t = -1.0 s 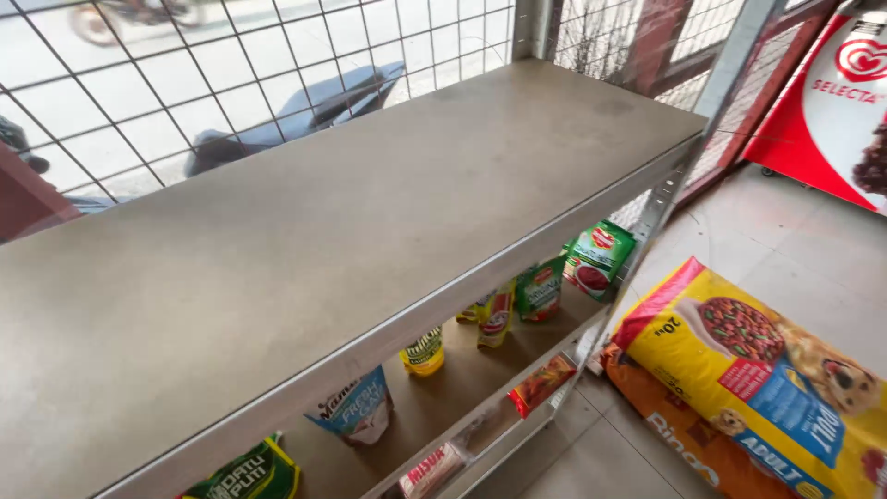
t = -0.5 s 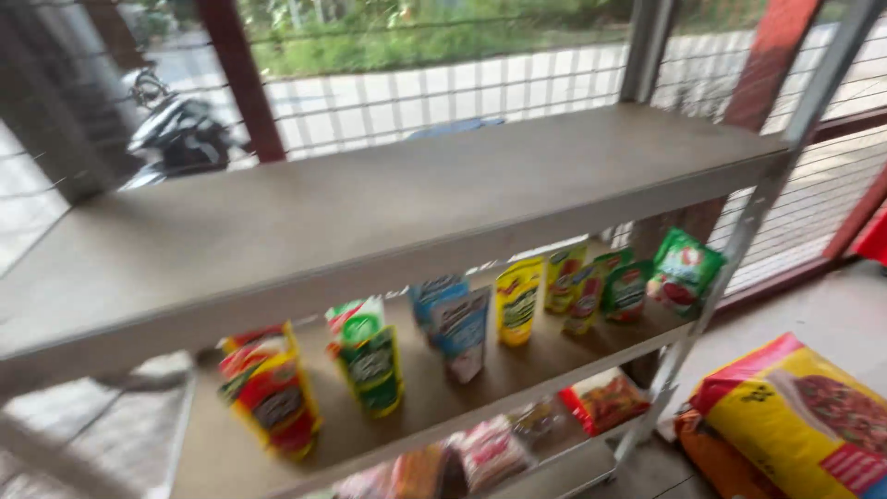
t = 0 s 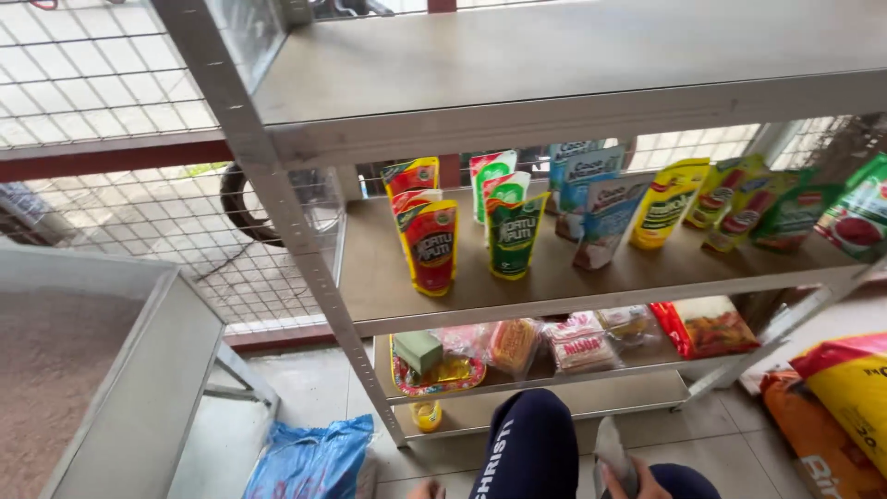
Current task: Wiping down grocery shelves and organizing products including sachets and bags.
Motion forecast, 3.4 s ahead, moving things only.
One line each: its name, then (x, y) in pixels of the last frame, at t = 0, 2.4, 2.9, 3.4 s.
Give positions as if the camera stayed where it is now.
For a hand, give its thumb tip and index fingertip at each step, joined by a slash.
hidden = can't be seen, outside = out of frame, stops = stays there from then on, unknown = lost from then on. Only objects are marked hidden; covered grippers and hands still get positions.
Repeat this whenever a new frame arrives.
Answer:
olive green sponge block: (417, 349) hidden hidden (583, 438)
gray cleaning cloth: (614, 455) outside outside outside
right hand: (614, 461)/(633, 446) outside outside outside

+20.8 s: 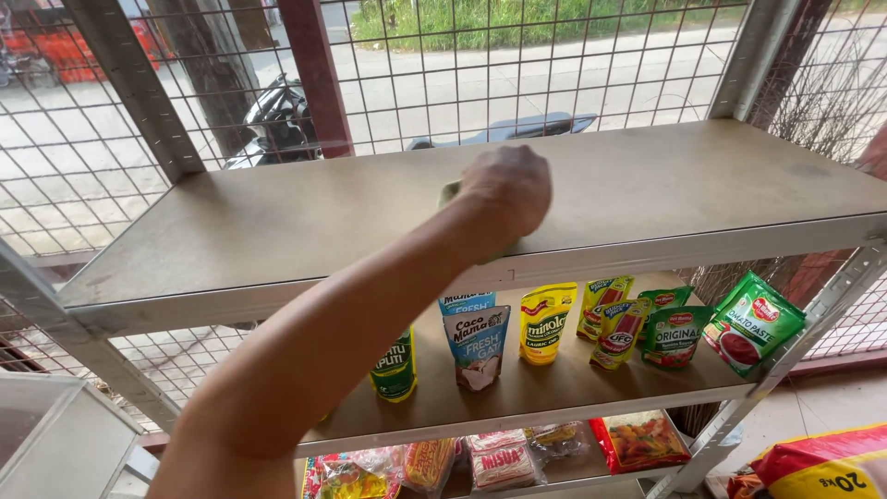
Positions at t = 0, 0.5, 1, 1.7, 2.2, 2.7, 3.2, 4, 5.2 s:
olive green sponge block: (478, 229) (498, 227) (509, 211) (476, 213) (602, 193) (481, 192) (542, 162) (544, 195) (673, 156)
left hand: (520, 202)/(511, 200) (538, 198)/(474, 218) (534, 201)/(477, 224) (394, 150)/(366, 145) (396, 168)/(378, 162) (371, 164)/(353, 158) (376, 169)/(355, 163) (378, 177)/(355, 167) (381, 187)/(359, 174)

